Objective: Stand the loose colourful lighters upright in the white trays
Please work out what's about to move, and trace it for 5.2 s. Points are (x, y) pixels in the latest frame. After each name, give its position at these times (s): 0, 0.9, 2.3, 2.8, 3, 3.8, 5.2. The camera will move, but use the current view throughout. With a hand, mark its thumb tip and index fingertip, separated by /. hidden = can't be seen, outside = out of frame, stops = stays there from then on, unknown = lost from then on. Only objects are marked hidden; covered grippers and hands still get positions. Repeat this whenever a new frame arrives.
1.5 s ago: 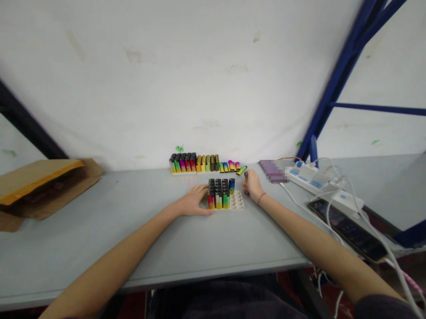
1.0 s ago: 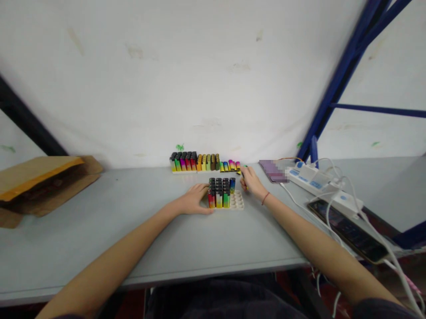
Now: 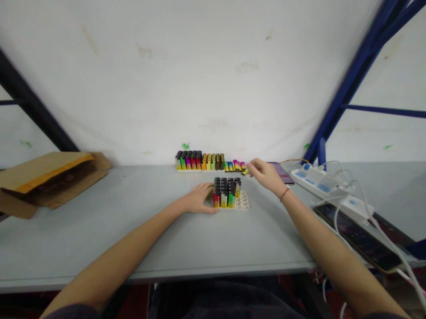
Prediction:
green and yellow lighter: (246, 171) (249, 172) hidden hidden hidden (243, 181) (240, 191)

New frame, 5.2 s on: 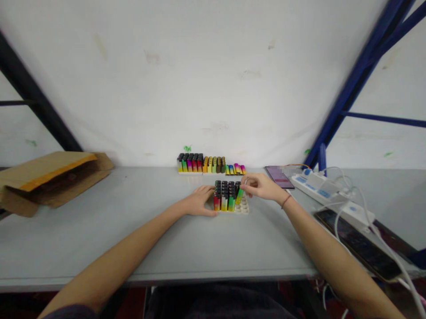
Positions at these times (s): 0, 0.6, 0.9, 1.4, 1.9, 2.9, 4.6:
magenta and yellow lighter: (243, 169) (243, 169) (243, 169) (247, 173) (252, 182) (254, 173) (258, 175)
red and yellow lighter: (240, 169) (240, 169) (240, 169) (244, 172) (247, 184) stops
right hand: (240, 188)/(242, 189) (239, 188)/(241, 189) (253, 170)/(250, 170) (244, 174)/(244, 175) (245, 182)/(249, 179) (260, 159)/(252, 174) (259, 162)/(255, 175)

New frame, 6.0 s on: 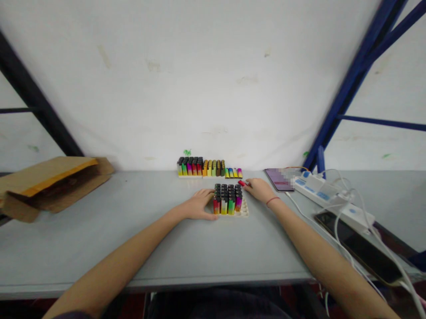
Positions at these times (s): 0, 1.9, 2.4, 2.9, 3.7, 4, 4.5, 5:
red and yellow lighter: (243, 184) hidden hidden (250, 179) (239, 205) stops
magenta and yellow lighter: (240, 173) (240, 173) (240, 173) (240, 173) (240, 173) (240, 173) (240, 173) (248, 179)

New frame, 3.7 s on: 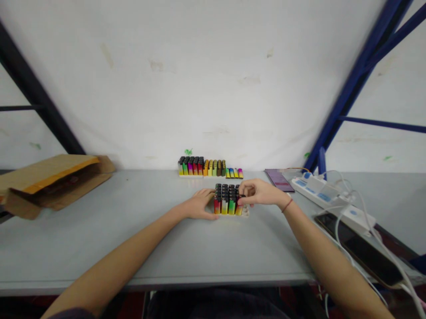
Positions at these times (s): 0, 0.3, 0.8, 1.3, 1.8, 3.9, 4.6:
white lighter tray: (232, 210) (232, 210) (232, 210) (232, 210) (232, 210) (231, 211) (221, 201)
red and yellow lighter: (239, 205) (239, 205) (238, 207) (238, 207) (238, 207) (238, 207) (227, 196)
magenta and yellow lighter: (240, 173) (240, 173) (240, 173) (248, 180) (247, 181) (247, 181) (235, 194)
left hand: (218, 219)/(220, 194) (218, 219)/(220, 194) (218, 218)/(219, 194) (217, 218)/(219, 194) (217, 218)/(220, 194) (217, 218)/(219, 194) (208, 208)/(208, 187)
right hand: (238, 204)/(243, 199) (238, 203)/(243, 199) (243, 184)/(240, 177) (254, 183)/(250, 180) (244, 182)/(240, 177) (244, 173)/(245, 181) (237, 189)/(235, 189)

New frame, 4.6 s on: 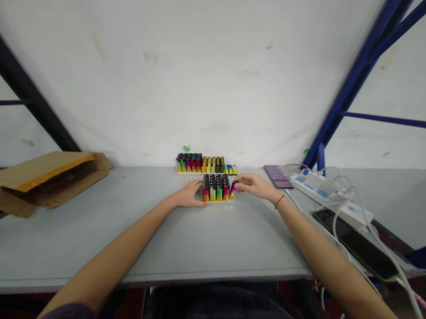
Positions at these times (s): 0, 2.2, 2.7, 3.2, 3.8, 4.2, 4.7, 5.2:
silver and yellow lighter: (234, 169) (241, 176) (241, 177) (243, 177) (236, 181) stops
right hand: (235, 186)/(233, 186) (244, 171)/(240, 177) (241, 171)/(240, 179) (244, 171)/(244, 179) (232, 171)/(231, 176) (231, 179)/(225, 180) (235, 173)/(230, 180) (230, 180)/(229, 173)

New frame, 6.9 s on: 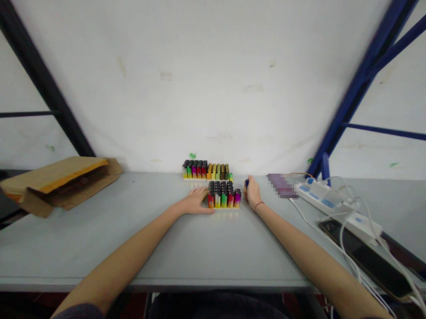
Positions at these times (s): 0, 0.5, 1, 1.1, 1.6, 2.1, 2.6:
blue and yellow lighter: hidden hidden (246, 186) (243, 186) (239, 184) (238, 188) (249, 205)

